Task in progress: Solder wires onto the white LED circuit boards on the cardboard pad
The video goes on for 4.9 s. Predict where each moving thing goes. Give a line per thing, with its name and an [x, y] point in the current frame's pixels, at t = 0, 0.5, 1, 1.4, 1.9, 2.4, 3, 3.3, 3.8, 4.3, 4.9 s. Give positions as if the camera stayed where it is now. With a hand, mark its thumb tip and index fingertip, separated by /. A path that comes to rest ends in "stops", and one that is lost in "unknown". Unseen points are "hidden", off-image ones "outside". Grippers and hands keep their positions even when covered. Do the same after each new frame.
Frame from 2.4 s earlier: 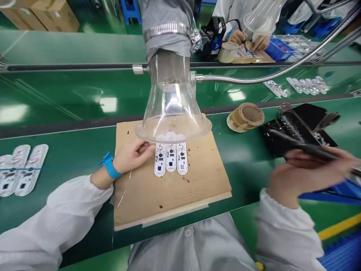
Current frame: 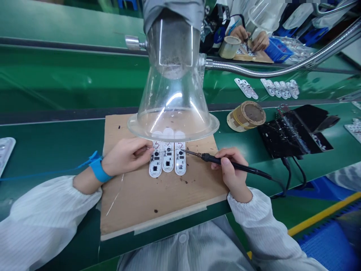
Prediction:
black soldering iron: [225, 162] [224, 161] [222, 161] [220, 162] [227, 158] [214, 151] [210, 153] [211, 153] [206, 153] [209, 154] [200, 157]
thin solder wire: [117, 196] [117, 195] [117, 195] [117, 196] [116, 195] [115, 194] [116, 194] [116, 194] [116, 194] [115, 194] [107, 194]
left hand: [152, 150]/[146, 156] [153, 151]/[151, 154] [153, 150]/[153, 152] [154, 150]/[152, 154] [150, 146]/[145, 153] [147, 146]/[146, 153] [149, 148]/[147, 154] [146, 145]/[145, 153] [146, 146]/[144, 154] [145, 146]/[142, 154] [136, 148]/[133, 156]
right hand: [221, 157]/[217, 157] [220, 155]/[217, 157] [218, 156]/[214, 157] [215, 159]/[212, 158] [229, 154]/[224, 154] [213, 142]/[208, 148] [207, 148]/[203, 151] [211, 146]/[205, 149] [202, 149]/[199, 151] [207, 148]/[202, 151] [196, 154]/[192, 154]

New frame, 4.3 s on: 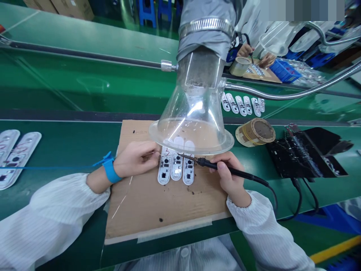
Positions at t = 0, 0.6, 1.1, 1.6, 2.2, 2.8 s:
black soldering iron: [219, 167] [210, 170] [207, 170] [207, 171] [204, 172] [207, 174]
thin solder wire: [125, 197] [117, 197] [117, 198] [116, 199] [116, 198] [116, 195]
left hand: [157, 153]/[153, 160] [148, 154]/[144, 162] [150, 155]/[144, 162] [147, 154]/[141, 161] [147, 155]/[142, 161] [146, 147]/[142, 155]
right hand: [217, 162]/[211, 163] [206, 166]/[201, 166] [203, 167]/[199, 166] [204, 169]/[200, 166] [196, 170]/[193, 169] [202, 174]/[195, 178]

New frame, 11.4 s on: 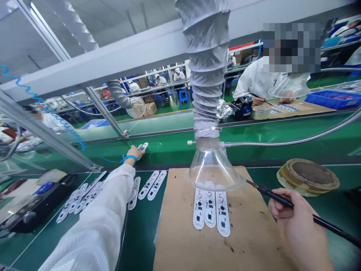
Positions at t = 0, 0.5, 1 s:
black soldering iron: [298, 209] [291, 205] [287, 208]
white oval LED circuit board: [143, 148] [168, 198] [174, 209]
left hand: [144, 151]/[140, 149] [158, 203]/[165, 194] [164, 207]/[174, 203]
right hand: [284, 190]/[275, 193] [287, 191]/[274, 194] [291, 193]/[273, 197]

